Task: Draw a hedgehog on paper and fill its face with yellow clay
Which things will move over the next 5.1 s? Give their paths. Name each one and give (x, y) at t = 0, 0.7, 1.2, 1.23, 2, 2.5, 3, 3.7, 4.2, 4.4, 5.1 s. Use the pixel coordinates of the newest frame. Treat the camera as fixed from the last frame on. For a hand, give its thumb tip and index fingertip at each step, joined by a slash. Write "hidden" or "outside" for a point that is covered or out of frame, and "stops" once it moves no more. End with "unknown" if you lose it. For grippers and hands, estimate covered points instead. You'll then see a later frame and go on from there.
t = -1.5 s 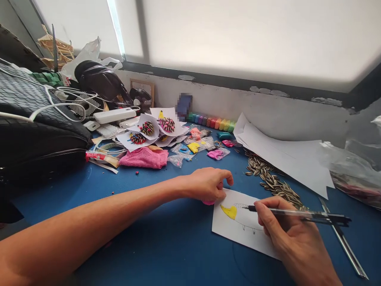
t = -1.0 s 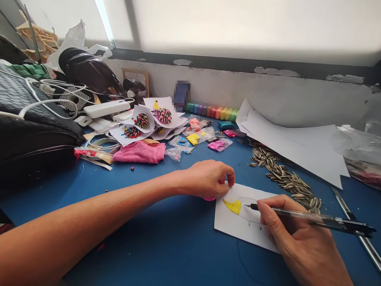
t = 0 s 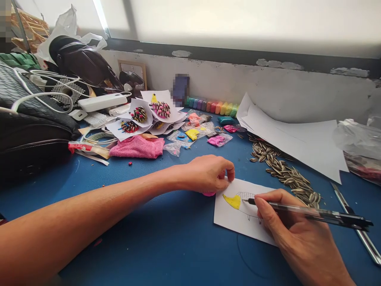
black and clear pen: (308, 212) (312, 215) (311, 214) (311, 214) (316, 215) (313, 215) (323, 215) (316, 215) (318, 216) (323, 216) (319, 214)
right hand: (256, 200)/(257, 209) (261, 202)/(261, 207) (258, 200)/(257, 205) (258, 201)/(257, 205) (262, 200)/(262, 206) (261, 201)/(260, 206) (264, 201)/(264, 208) (262, 201)/(261, 206) (263, 201)/(264, 209) stops

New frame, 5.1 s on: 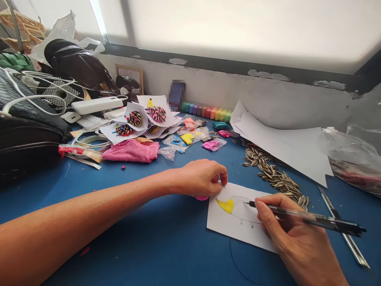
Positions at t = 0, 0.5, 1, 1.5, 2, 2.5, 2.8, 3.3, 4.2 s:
black and clear pen: (305, 216) (311, 217) (309, 218) (308, 219) (313, 217) stops
right hand: (255, 203)/(256, 210) (258, 204)/(259, 212) (258, 206)/(257, 211) (259, 206)/(258, 213) (260, 204)/(261, 213) (261, 205)/(261, 213) (258, 204)/(259, 212) (265, 202)/(267, 214) (264, 203)/(263, 215)

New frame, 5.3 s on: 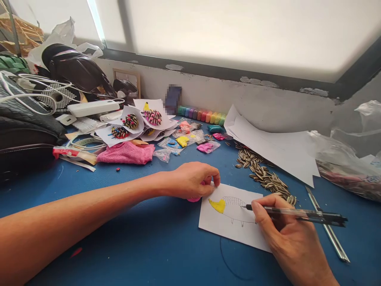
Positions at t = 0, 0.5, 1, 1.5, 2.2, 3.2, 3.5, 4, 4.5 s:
black and clear pen: (294, 214) (300, 213) (295, 212) (296, 212) (299, 213) (307, 214) stops
right hand: (254, 202)/(254, 213) (257, 201)/(257, 213) (253, 202)/(253, 212) (254, 202)/(256, 213) (256, 201)/(258, 213) (261, 201)/(262, 214) (258, 202)/(260, 213) (258, 203)/(260, 215) (260, 202)/(263, 214)

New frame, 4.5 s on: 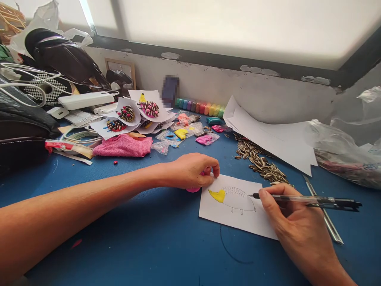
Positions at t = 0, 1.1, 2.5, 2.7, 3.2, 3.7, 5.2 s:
black and clear pen: (304, 200) (310, 206) (281, 206) (281, 206) (281, 207) (282, 208) (285, 206)
right hand: (261, 191)/(263, 202) (259, 192)/(262, 202) (236, 198)/(237, 202) (237, 197)/(238, 202) (237, 199)/(237, 203) (239, 199)/(238, 204) (240, 197)/(241, 202)

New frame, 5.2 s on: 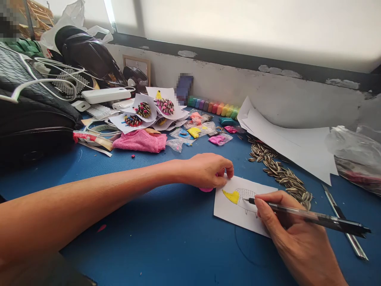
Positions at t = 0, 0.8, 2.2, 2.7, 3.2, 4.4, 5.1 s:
black and clear pen: (307, 214) (307, 213) (309, 213) (309, 215) (317, 214) (323, 213) (316, 214)
right hand: (256, 201)/(256, 206) (258, 199)/(257, 203) (260, 198)/(259, 205) (262, 201)/(260, 207) (267, 200)/(265, 207) (268, 198)/(269, 208) (265, 200)/(265, 208)

